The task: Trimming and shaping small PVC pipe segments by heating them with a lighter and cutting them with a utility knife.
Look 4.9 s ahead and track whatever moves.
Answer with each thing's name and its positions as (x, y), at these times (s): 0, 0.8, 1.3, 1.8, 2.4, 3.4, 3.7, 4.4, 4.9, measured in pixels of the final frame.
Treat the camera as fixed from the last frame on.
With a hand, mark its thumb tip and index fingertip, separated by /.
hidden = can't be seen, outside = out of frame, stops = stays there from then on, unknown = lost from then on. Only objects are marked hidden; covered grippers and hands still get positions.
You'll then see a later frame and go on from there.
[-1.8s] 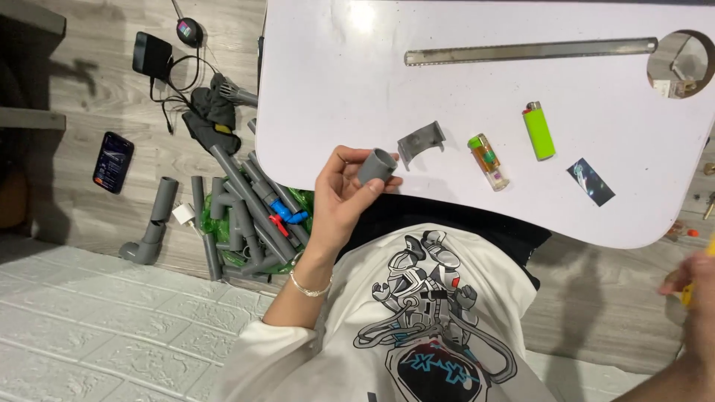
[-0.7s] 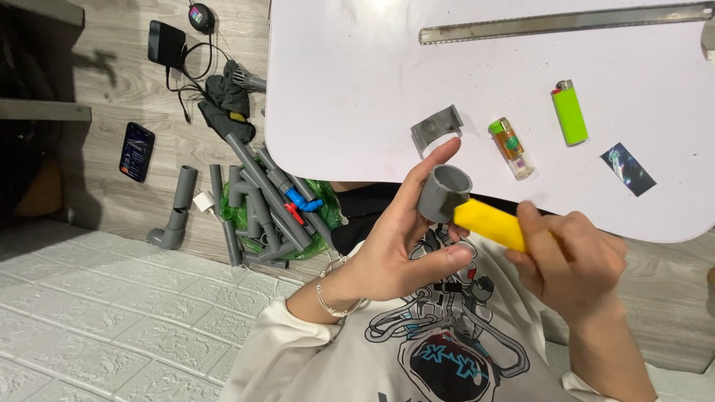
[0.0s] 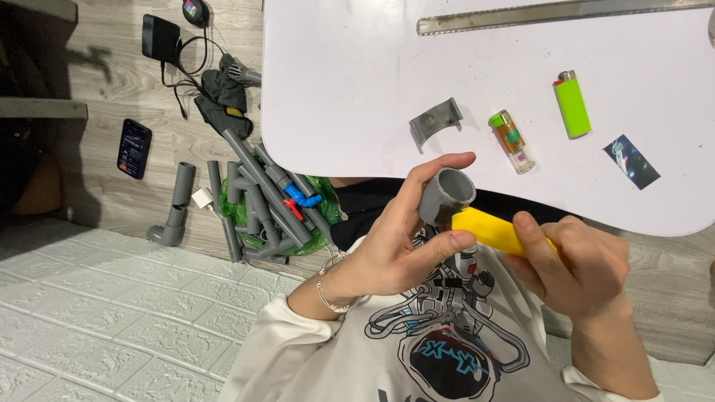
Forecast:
short gray PVC pipe segment: (447, 197) (435, 173) (425, 164) (432, 166) (434, 172) stops
yellow utility knife: (494, 231) (555, 180) (509, 177) (499, 192) (496, 202) (492, 199) (492, 201) (491, 201) (519, 182)
left hand: (467, 240)/(467, 160) (471, 224)/(456, 131) (453, 211)/(447, 124) (454, 201)/(455, 131) (459, 207)/(453, 138) (449, 199)/(442, 141) (455, 200)/(446, 135) (448, 194)/(440, 140) (448, 195)/(453, 142)
right hand: (504, 240)/(517, 220) (520, 206)/(572, 151) (522, 173)/(521, 155) (503, 207)/(523, 158) (496, 217)/(518, 170) (492, 213)/(516, 172) (493, 217)/(513, 173) (488, 217)/(515, 170) (523, 195)/(524, 153)

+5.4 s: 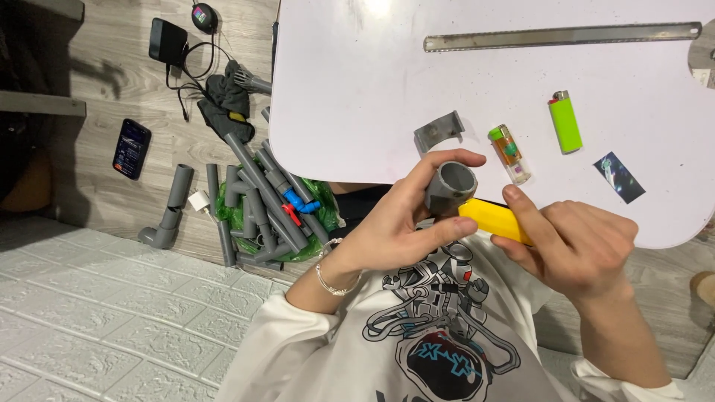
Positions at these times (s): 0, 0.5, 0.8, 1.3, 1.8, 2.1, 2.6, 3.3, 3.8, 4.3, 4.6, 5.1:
left hand: (469, 230)/(480, 161) (473, 223)/(472, 177) (473, 229)/(478, 169) (479, 227)/(472, 167) (475, 220)/(467, 168) (472, 222)/(467, 152) (471, 225)/(473, 159) (472, 227)/(476, 167) (470, 224)/(471, 159) (476, 230)/(470, 166) (476, 238)/(477, 172) (480, 235)/(472, 180)
right hand: (495, 224)/(511, 189) (495, 226)/(513, 194) (496, 227)/(511, 196) (499, 226)/(516, 193) (495, 225)/(513, 193) (486, 227)/(498, 198) (491, 228)/(506, 199) (490, 232)/(505, 201) (485, 233)/(501, 203) (487, 231)/(503, 201) (488, 233)/(503, 204) (492, 231)/(509, 200)

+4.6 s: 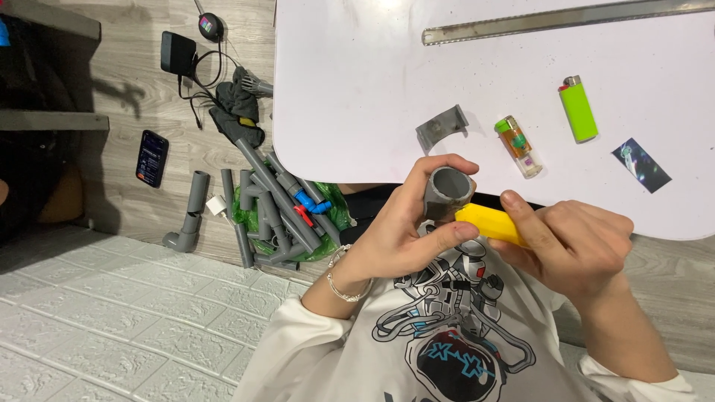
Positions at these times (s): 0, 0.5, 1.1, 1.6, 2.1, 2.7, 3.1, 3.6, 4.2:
left hand: (472, 233)/(470, 165) (476, 230)/(464, 174) (476, 232)/(466, 176) (476, 238)/(469, 176) (476, 240)/(471, 170) (475, 233)/(469, 165) (478, 232)/(465, 187) (476, 225)/(464, 173) (479, 235)/(464, 164)

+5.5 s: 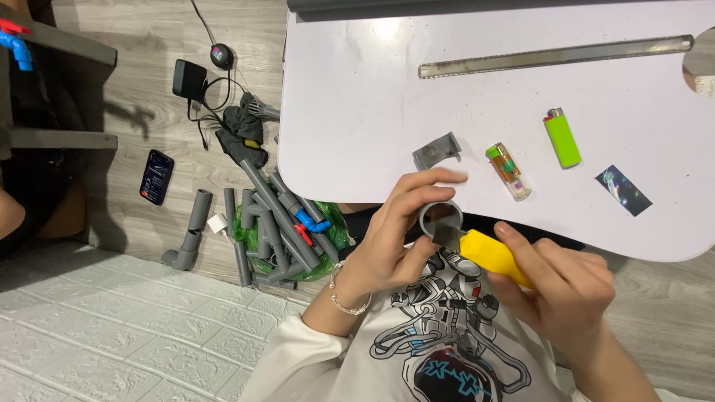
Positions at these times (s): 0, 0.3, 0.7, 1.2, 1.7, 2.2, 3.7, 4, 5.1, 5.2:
yellow utility knife: (495, 257) (491, 253) (491, 260) (491, 263) (531, 243) (499, 244) (504, 253) (504, 244) stops
left hand: (441, 233)/(450, 192) (462, 256)/(451, 188) (468, 259)/(452, 205) (471, 269)/(452, 203) (459, 236)/(470, 180) (479, 270)/(472, 202) (478, 277)/(472, 215) (479, 258)/(468, 216) (476, 254)/(465, 210) (477, 253)/(463, 210)
right hand: (486, 267)/(502, 225) (484, 263)/(499, 222) (488, 270)/(502, 227) (491, 273)/(501, 230) (524, 249)/(529, 215) (496, 247)/(507, 211) (498, 259)/(505, 226) (496, 252)/(511, 217) stops

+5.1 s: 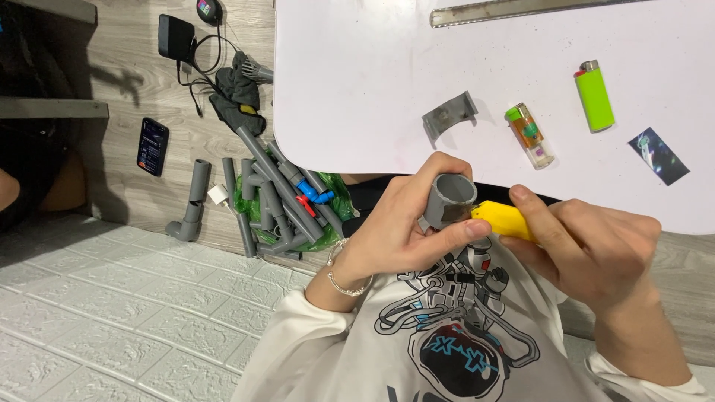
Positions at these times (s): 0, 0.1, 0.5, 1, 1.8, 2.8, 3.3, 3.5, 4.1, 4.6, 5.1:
short gray PVC pipe segment: (450, 201) (448, 201) (451, 199) (448, 200) (447, 204) (445, 207) (446, 209) (447, 208) (373, 148) (382, 90) (406, 74)
yellow utility knife: (508, 221) (509, 219) (509, 226) (503, 225) (503, 226) (503, 228) (503, 228) (502, 231) (705, 199) outside outside
left hand: (482, 233)/(470, 184) (484, 231)/(468, 184) (487, 256)/(491, 164) (483, 241)/(475, 182) (480, 245)/(467, 181) (480, 247)/(470, 189) (481, 248)/(466, 187) (481, 251)/(466, 187) (400, 157)/(365, 119) (400, 110)/(373, 71) (424, 89)/(403, 42)
right hand: (500, 223)/(516, 188) (500, 225)/(519, 187) (501, 231)/(511, 192) (499, 231)/(509, 191) (497, 231)/(509, 194) (496, 232)/(509, 198) (497, 231)/(510, 197) (496, 236)/(506, 200) outside/(672, 177) outside outside

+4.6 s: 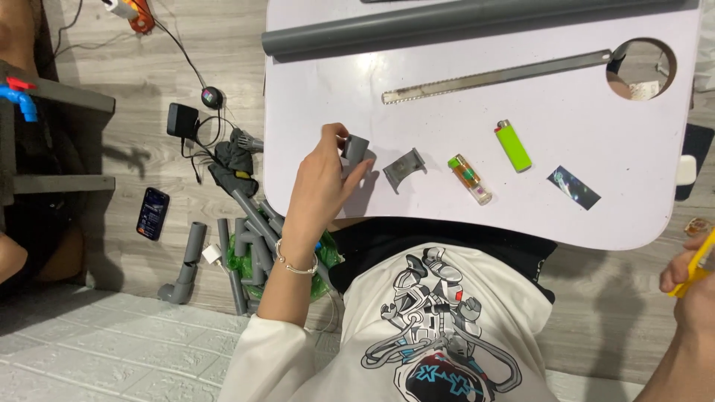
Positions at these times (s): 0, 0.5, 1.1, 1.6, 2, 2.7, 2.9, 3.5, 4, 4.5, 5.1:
short gray PVC pipe segment: (354, 150) (372, 137) (379, 139) stops
yellow utility knife: (697, 264) (677, 247) (648, 228) (511, 208) (500, 202) (499, 252) (498, 246) (489, 244) (487, 257) (482, 252) (479, 256)
curved gray PVC piece: (403, 168) (403, 168) (417, 178) (459, 208) (437, 212) (411, 234) (418, 229) (432, 240) (428, 248) stops
left hand: (371, 164)/(346, 135) (389, 147)/(369, 112) (417, 198)/(402, 170) (454, 238)/(439, 217) (442, 238)/(430, 217) (406, 219)/(417, 211) (415, 217)/(426, 192) (422, 226)/(443, 206) (416, 230)/(439, 214) stops
right hand: outside/(689, 242) (679, 239)/(682, 232) (609, 231)/(616, 223) (467, 204)/(475, 205) (500, 217)/(474, 207) (494, 268)/(488, 223) (501, 259)/(495, 225) (497, 255)/(494, 221) (495, 273)/(490, 236) (490, 259)/(486, 231) (488, 263)/(485, 236)

